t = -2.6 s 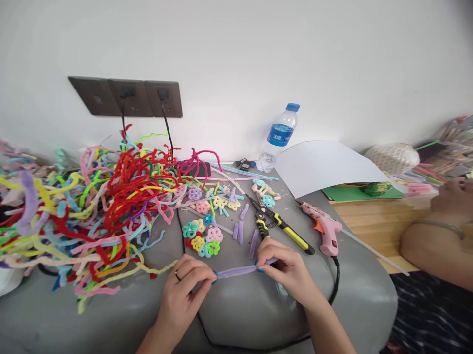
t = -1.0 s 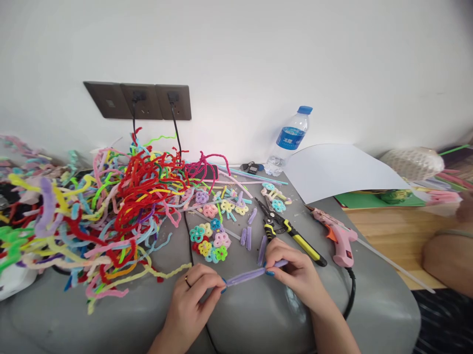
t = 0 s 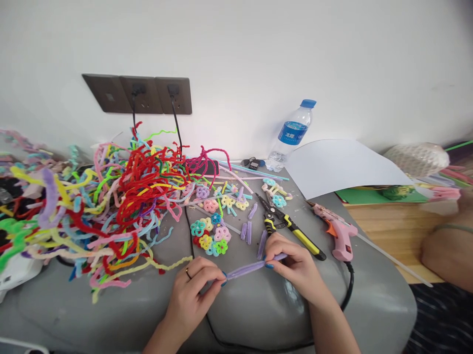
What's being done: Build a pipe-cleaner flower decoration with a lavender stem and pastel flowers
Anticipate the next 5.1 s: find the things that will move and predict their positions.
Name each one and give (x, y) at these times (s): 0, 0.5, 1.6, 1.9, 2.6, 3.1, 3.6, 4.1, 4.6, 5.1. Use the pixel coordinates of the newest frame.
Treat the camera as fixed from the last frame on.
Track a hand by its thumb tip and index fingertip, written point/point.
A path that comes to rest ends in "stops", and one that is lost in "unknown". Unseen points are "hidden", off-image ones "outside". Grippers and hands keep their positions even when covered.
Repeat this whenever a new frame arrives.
right hand: (266, 260)/(266, 266) (266, 260)/(265, 266) (247, 277)/(249, 264) (241, 270)/(244, 273) (243, 269)/(242, 277) (251, 268)/(246, 274) (255, 268)/(249, 273) (259, 264)/(255, 270) (267, 262)/(261, 268) (261, 260)/(262, 270)

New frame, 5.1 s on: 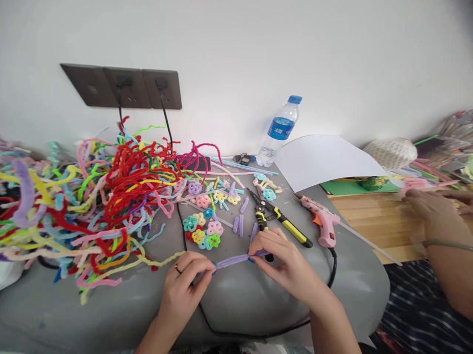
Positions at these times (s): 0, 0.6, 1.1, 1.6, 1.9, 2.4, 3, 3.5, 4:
left hand: (208, 264)/(213, 272) (210, 265)/(216, 270) (211, 269)/(217, 276) (211, 270)/(218, 277) (210, 267)/(217, 274) (210, 266)/(217, 272) (210, 266)/(216, 274) (210, 265)/(217, 273) (219, 272)/(217, 272)

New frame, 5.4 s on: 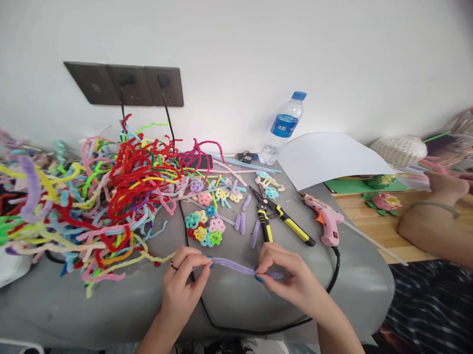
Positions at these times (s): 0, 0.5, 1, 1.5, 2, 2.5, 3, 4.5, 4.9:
folded lavender pipe cleaner: (236, 266) (236, 271) (240, 266) (239, 266) (241, 264) (238, 265) (221, 280) (229, 284) (227, 282)
left hand: (203, 258)/(209, 266) (204, 260)/(210, 265) (212, 263)/(215, 266) (207, 260)/(212, 266) (212, 261)/(215, 268) (206, 260)/(211, 267) (198, 260)/(201, 271) (208, 260)/(213, 266) (210, 260)/(215, 266)
right hand: (259, 270)/(261, 279) (259, 278)/(263, 289) (263, 263)/(266, 273) (262, 266)/(264, 274) (268, 261)/(267, 270) (264, 266)/(264, 275) (242, 299)/(248, 311) (231, 274)/(230, 279) (231, 273)/(227, 278)

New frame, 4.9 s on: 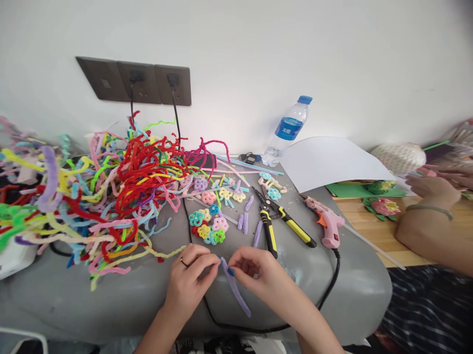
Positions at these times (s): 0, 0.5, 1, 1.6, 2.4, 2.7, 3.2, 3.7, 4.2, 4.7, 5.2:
folded lavender pipe cleaner: (231, 279) (230, 278) (231, 274) (229, 268) (225, 268) (224, 267) (222, 266) (226, 258) (234, 243) (239, 239) (242, 244)
left hand: (214, 257)/(219, 263) (215, 256)/(219, 260) (209, 257)/(217, 258) (207, 258)/(223, 252) (214, 259)/(225, 254) (213, 259)/(225, 252) (216, 259)/(226, 252) (213, 257)/(221, 252) (224, 262)/(218, 238) (210, 252)/(215, 257) (213, 252)/(220, 257)
right hand: (234, 270)/(230, 275) (232, 273)/(232, 275) (230, 269)/(234, 268) (227, 259)/(231, 259) (224, 256)/(230, 259) (224, 254)/(229, 258) (220, 253)/(228, 257) (227, 244)/(234, 251) (246, 230)/(248, 242) (267, 240)/(262, 235) (319, 229)/(326, 242)

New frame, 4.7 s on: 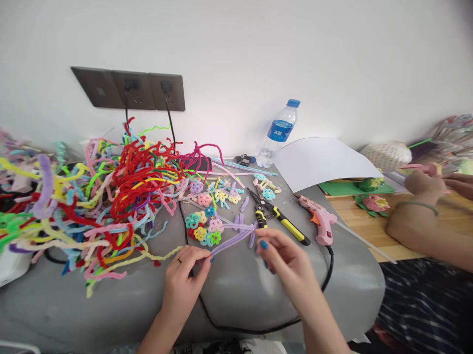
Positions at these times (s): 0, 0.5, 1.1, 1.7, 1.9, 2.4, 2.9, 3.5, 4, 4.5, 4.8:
pink hot glue gun: (320, 216) (320, 215) (362, 245) (288, 264) (283, 263) (284, 259) (290, 257) (316, 251) (339, 222) (322, 217) (324, 218)
right hand: (260, 239)/(256, 235) (312, 228)/(321, 240) (336, 256)/(329, 256) (280, 275)/(288, 302) (272, 275)/(287, 303) (272, 271)/(291, 301) (282, 269)/(297, 298) (309, 263)/(289, 268) (338, 221)/(328, 244) (322, 224)/(331, 235) (337, 227)/(341, 231)

